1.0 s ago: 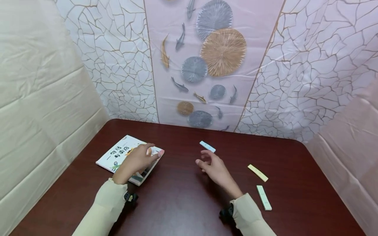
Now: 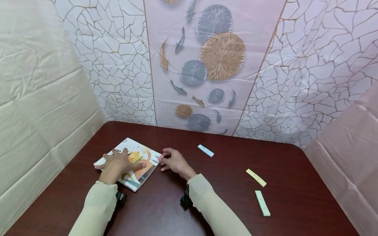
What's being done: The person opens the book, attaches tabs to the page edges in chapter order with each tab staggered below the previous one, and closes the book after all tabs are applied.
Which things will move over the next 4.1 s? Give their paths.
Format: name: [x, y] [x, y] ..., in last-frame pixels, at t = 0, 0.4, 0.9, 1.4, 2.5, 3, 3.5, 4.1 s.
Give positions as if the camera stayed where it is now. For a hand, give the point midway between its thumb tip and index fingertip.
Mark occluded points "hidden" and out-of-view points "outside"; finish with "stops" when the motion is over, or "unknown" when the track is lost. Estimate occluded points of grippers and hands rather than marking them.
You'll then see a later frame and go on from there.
illustrated paperback book: [129, 163] [137, 163] [143, 164] [146, 164] [181, 170] [193, 180] [201, 186] [200, 184]
left hand: [140, 156] [143, 155] [122, 147] [125, 149] [164, 146] [179, 152] [186, 158] [192, 159]
right hand: [166, 154] [167, 160] [171, 166] [172, 168] [202, 177] [215, 186] [223, 192] [222, 191]

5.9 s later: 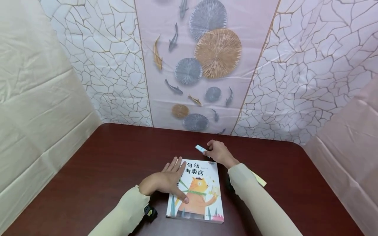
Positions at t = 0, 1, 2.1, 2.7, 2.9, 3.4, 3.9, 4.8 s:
blue sticky tab pad: [203, 151] [223, 155] [235, 164] stops
yellow sticky tab pad: [259, 179] [259, 179] [256, 178] [256, 174] [254, 170] [240, 172] [239, 176] [239, 176]
green sticky tab pad: [264, 201] [264, 201] [264, 201] [264, 201] [264, 201] [264, 201] [264, 201] [256, 200]
right hand: [209, 148] [227, 155] [250, 167] [257, 174] [255, 170] [241, 174] [242, 173] [260, 198]

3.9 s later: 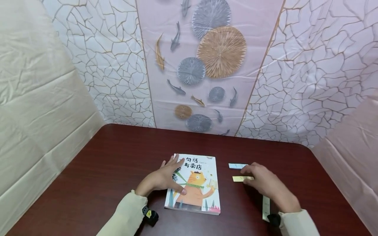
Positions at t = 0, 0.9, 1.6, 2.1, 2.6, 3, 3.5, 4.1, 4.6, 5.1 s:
green sticky tab pad: [266, 208] [263, 207] [244, 195] [241, 197] [248, 194] stops
right hand: [246, 176] [265, 203] [249, 193] [245, 193] [230, 169] [214, 171] [216, 174] [216, 177] [216, 170] [205, 153]

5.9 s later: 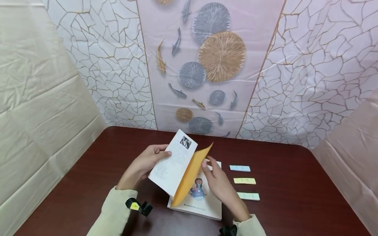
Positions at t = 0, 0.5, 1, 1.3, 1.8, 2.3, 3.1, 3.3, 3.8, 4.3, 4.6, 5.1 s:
left hand: [178, 150] [158, 160] [145, 175] [153, 164] [191, 177] [193, 177] [184, 150] [179, 147] [160, 163] [155, 170] [155, 169] [180, 167]
right hand: [207, 159] [215, 172] [222, 180] [223, 179] [225, 175] [226, 175] [196, 162] [189, 170] [188, 179] [196, 176] [215, 176] [217, 177]

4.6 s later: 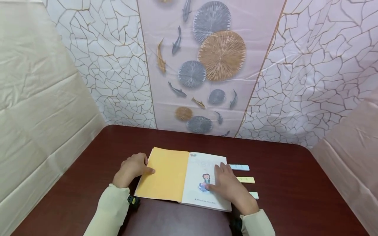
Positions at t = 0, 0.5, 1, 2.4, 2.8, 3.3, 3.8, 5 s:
left hand: [155, 168] [180, 166] [190, 174] [195, 176] [195, 173] [174, 144] [157, 160] [183, 171]
right hand: [214, 175] [216, 176] [219, 172] [222, 153] [203, 164] [189, 171] [187, 177] [187, 182]

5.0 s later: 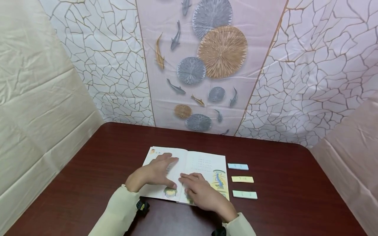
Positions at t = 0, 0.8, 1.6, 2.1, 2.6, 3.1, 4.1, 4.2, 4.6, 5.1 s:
right hand: [186, 182] [190, 178] [218, 171] [218, 172] [224, 159] [214, 155] [185, 175] [185, 176] [183, 181] [181, 183]

